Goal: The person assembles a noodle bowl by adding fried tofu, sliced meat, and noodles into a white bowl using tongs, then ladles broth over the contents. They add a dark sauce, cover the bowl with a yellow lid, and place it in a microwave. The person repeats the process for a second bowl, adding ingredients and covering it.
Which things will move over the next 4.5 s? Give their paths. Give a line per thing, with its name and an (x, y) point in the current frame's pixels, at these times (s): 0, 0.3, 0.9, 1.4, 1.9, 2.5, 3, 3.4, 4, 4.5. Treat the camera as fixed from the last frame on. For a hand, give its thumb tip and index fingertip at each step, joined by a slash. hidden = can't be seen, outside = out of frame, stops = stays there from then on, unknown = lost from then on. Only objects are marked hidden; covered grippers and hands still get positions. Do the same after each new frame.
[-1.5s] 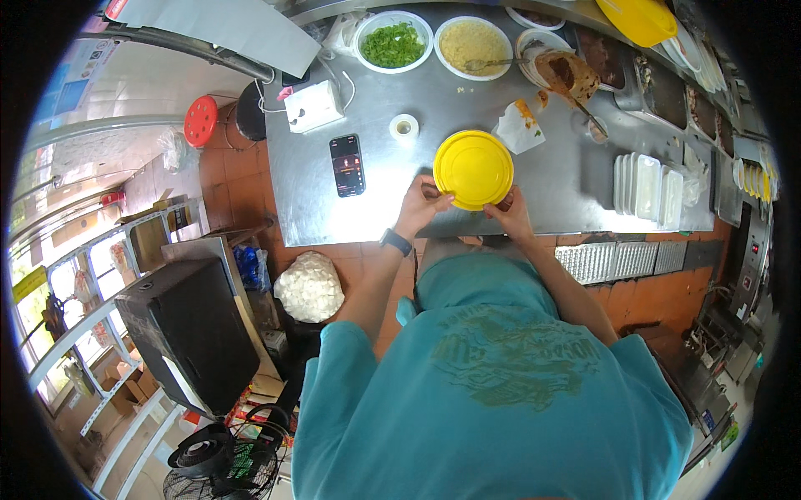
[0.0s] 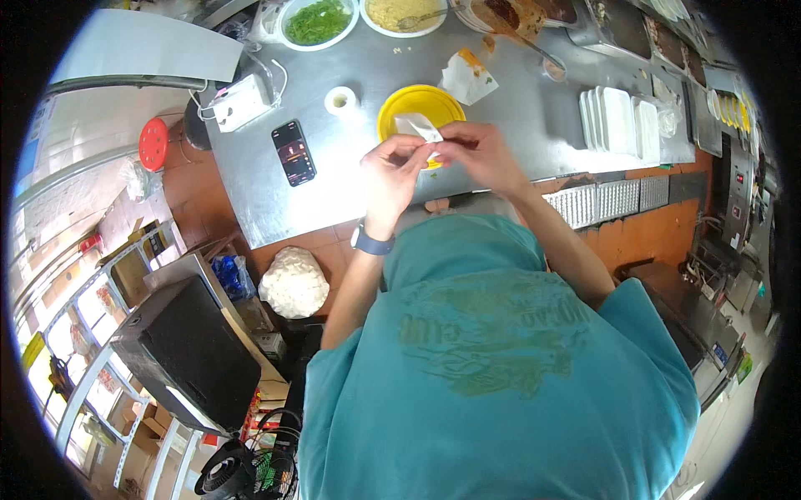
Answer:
bowl with yellow lid: (421, 121) (421, 121) (416, 142) (417, 150) (410, 123) (410, 126) (411, 129) (413, 128) (541, 153) hidden
clean white napkin: (419, 129) (464, 129) (429, 118) (421, 118) (452, 159) (513, 65) (517, 76) stops
sauce-stained napkin: (468, 77) (468, 77) (468, 77) (468, 77) (468, 77) (464, 77) (470, 58) stops
left hand: (409, 144)/(406, 137) (380, 151)/(373, 142) (378, 156)/(374, 138) (373, 138)/(376, 137) (365, 140)/(366, 138) (366, 149)/(365, 147) (369, 154)/(365, 152) (367, 146)/(367, 149) (464, 136)/(462, 136) unknown
right hand: (445, 136)/(437, 129) (488, 119)/(488, 112) (404, 96)/(404, 93) (408, 113)/(405, 108) (440, 185)/(431, 174) (484, 68)/(478, 53) (480, 84)/(484, 63) (475, 108)/(477, 105) (553, 172)/(544, 158) unknown

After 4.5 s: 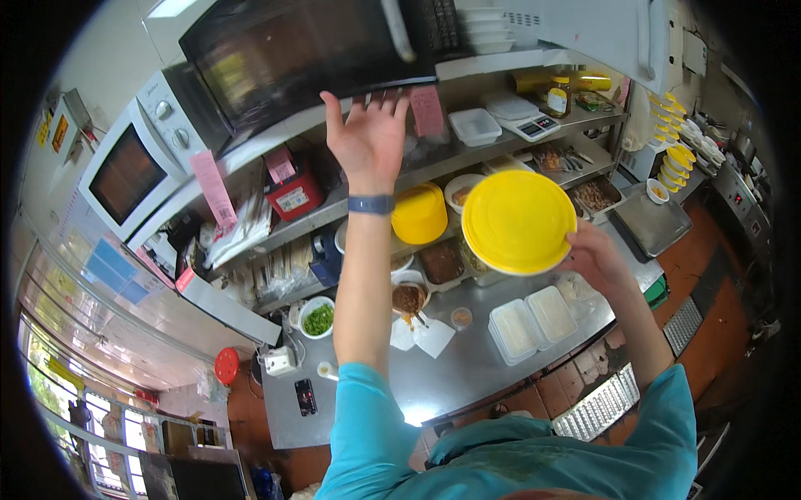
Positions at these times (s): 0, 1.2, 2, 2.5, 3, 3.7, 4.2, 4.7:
pink order ticket: (427, 110) (426, 110) (363, 52) (356, 43) stops
left hand: (326, 96)/(364, 73) (497, 304)/(519, 282) (447, 389)/(447, 378) (430, 401)/(429, 393) (405, 378)/(404, 373) (350, 341)/(349, 344) (285, 259)/(288, 251) (282, 163)/(267, 178)
right hand: (568, 234)/(550, 220) (426, 86)/(423, 96) (383, 29)/(390, 32) (436, 35)/(462, 12) (436, 44)/(462, 8) (437, 46)/(462, 11) (439, 45)/(462, 10) (458, 151)/(464, 154)

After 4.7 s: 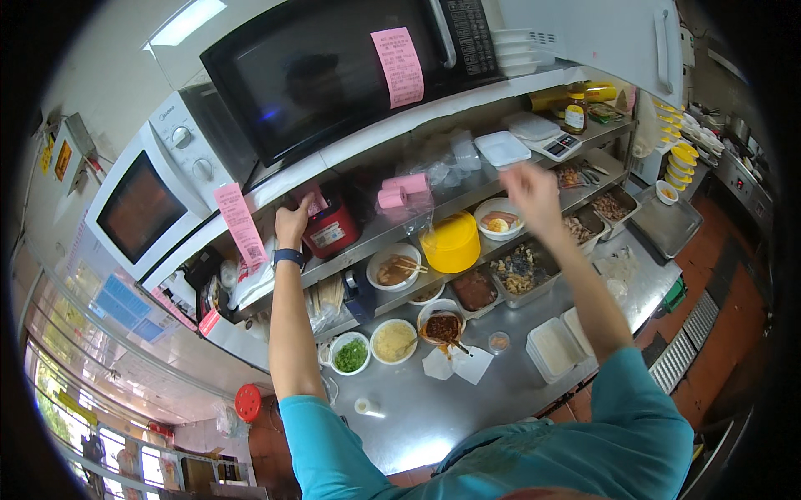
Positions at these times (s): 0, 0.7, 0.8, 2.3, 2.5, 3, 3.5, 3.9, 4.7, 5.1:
pink order ticket: (312, 200) (415, 399) (410, 404) (403, 405) (411, 329) (410, 173) (410, 173) hidden hidden hidden
white bowl of food: (667, 191) (667, 191) (667, 191) (667, 191) (667, 191) (667, 191) (667, 191) (667, 191) (693, 220) (705, 236)
left hand: (309, 196)/(292, 212) (409, 392)/(410, 381) (400, 393)/(401, 382) (390, 397)/(388, 378) (427, 400)/(402, 382) (504, 410)/(509, 407) (617, 374)/(610, 390) (679, 293)/(676, 302) (671, 207)/(667, 212) (703, 233)/(699, 235)
right hand: (502, 177)/(507, 181) (430, 414)/(432, 410) (427, 418)/(427, 414) (385, 394)/(386, 382) (397, 295)/(393, 307) (432, 259)/(437, 271) (646, 436)/(645, 442) (639, 461)/(631, 469) (666, 439)/(659, 439) (637, 483)/(631, 486)

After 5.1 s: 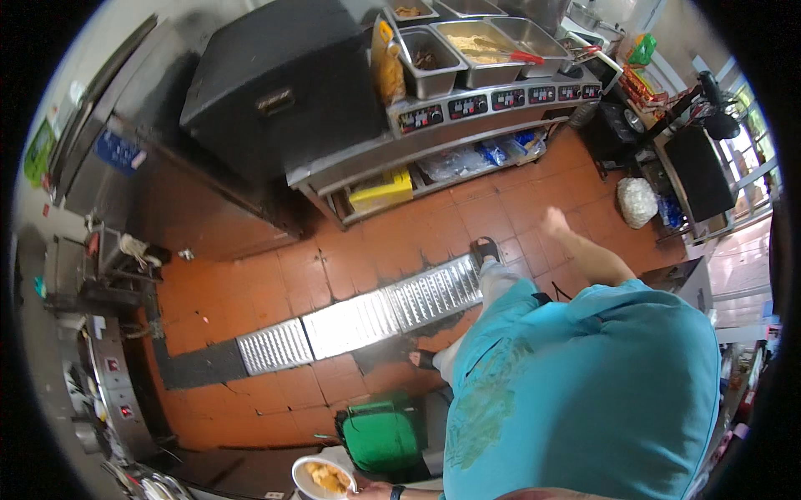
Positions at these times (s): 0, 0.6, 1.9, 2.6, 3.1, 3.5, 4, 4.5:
white bowl of food: (324, 479) (437, 138) (444, 38) (428, 19) (438, 21) (436, 17) (428, 21) (427, 24)
red-handled metal tongs: (507, 54) (495, 50) (415, 5) outside outside (416, 5) (428, 1) outside
fried tofu pieces: hidden hidden (401, 14) (426, 37) (437, 41) (434, 37) (427, 39) (424, 43)
left hand: (341, 489)/(337, 484) (435, 164)/(419, 158) (425, 50)/(424, 55) (403, 33)/(408, 37) (411, 31)/(416, 36) (405, 30)/(414, 36) (403, 35)/(409, 40) (398, 37)/(405, 43)
right hand: (541, 220)/(545, 220) (513, 64)/(512, 54) (421, 7)/(431, 9) (477, 1)/(484, 7) outside (423, 10)/(437, 13) (436, 5)/(446, 10) outside/(470, 4)

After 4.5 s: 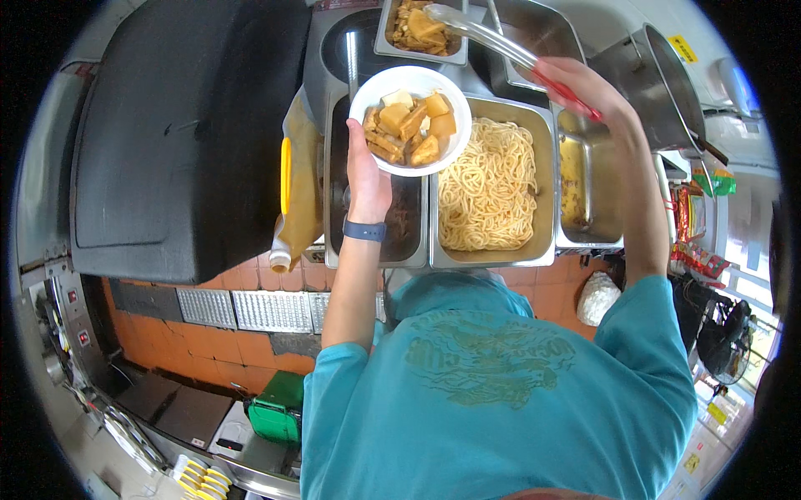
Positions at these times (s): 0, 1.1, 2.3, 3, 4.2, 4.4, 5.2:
white bowl of food: (411, 121) (427, 136) (399, 155) (418, 382) (407, 483) (406, 487) (366, 494)
red-handled metal tongs: (507, 50) (508, 163) (558, 142) (502, 193) outside outside outside
fried tofu pieces: (399, 135) (416, 153) (386, 178) (430, 389) (416, 481) (412, 486) (369, 491)
left hand: (347, 121)/(371, 109) (367, 129)/(390, 115) (324, 169)/(349, 143) (402, 421)/(392, 391) (425, 492)/(411, 483) (425, 495)/(412, 486) (385, 499)/(375, 493)
right hand: (538, 64)/(541, 86) (565, 197)/(567, 196) (593, 199)/(587, 202) (532, 213)/(535, 192) outside outside outside

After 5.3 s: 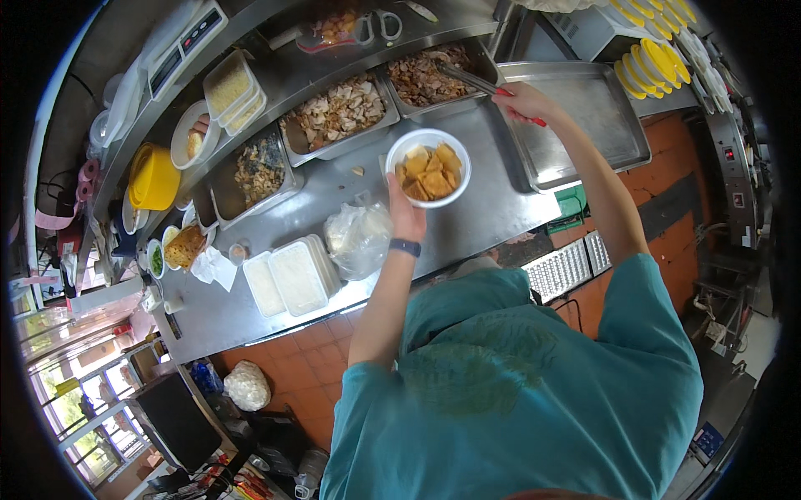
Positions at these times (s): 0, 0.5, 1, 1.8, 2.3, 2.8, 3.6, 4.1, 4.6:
white bowl of food: (428, 167) (437, 152) (435, 152) (435, 147) (426, 162) (364, 209) (351, 189) stops
red-handled metal tongs: (479, 84) (493, 133) (451, 83) (492, 138) (496, 97) (369, 91) (379, 124) (380, 126) (394, 93)
fried tofu pieces: (425, 182) (435, 166) (432, 166) (432, 161) (422, 179) (366, 228) (354, 205) hidden hidden
dark meat slices: (438, 69) (437, 129) (432, 135) (440, 131) (436, 146) (372, 181) (363, 166) (373, 165) (376, 173)
pale meat slices: hidden hidden hidden hidden hidden (350, 104) (315, 128) (344, 193) (343, 200)
left hand: (389, 174)/(406, 163) (396, 153)/(415, 146) (394, 155)/(412, 146) (394, 150)/(413, 141) (384, 169)/(405, 159) (322, 231)/(341, 208) (313, 203)/(331, 186) (316, 198)/(335, 183) (313, 205)/(336, 187)
right hand: (492, 98)/(501, 106) (528, 155)/(533, 141) (462, 93)/(480, 91) (526, 153)/(532, 148) (522, 122)/(526, 124) (379, 103)/(399, 80) (413, 138)/(431, 140) (410, 140)/(431, 140) (405, 102)/(420, 93)

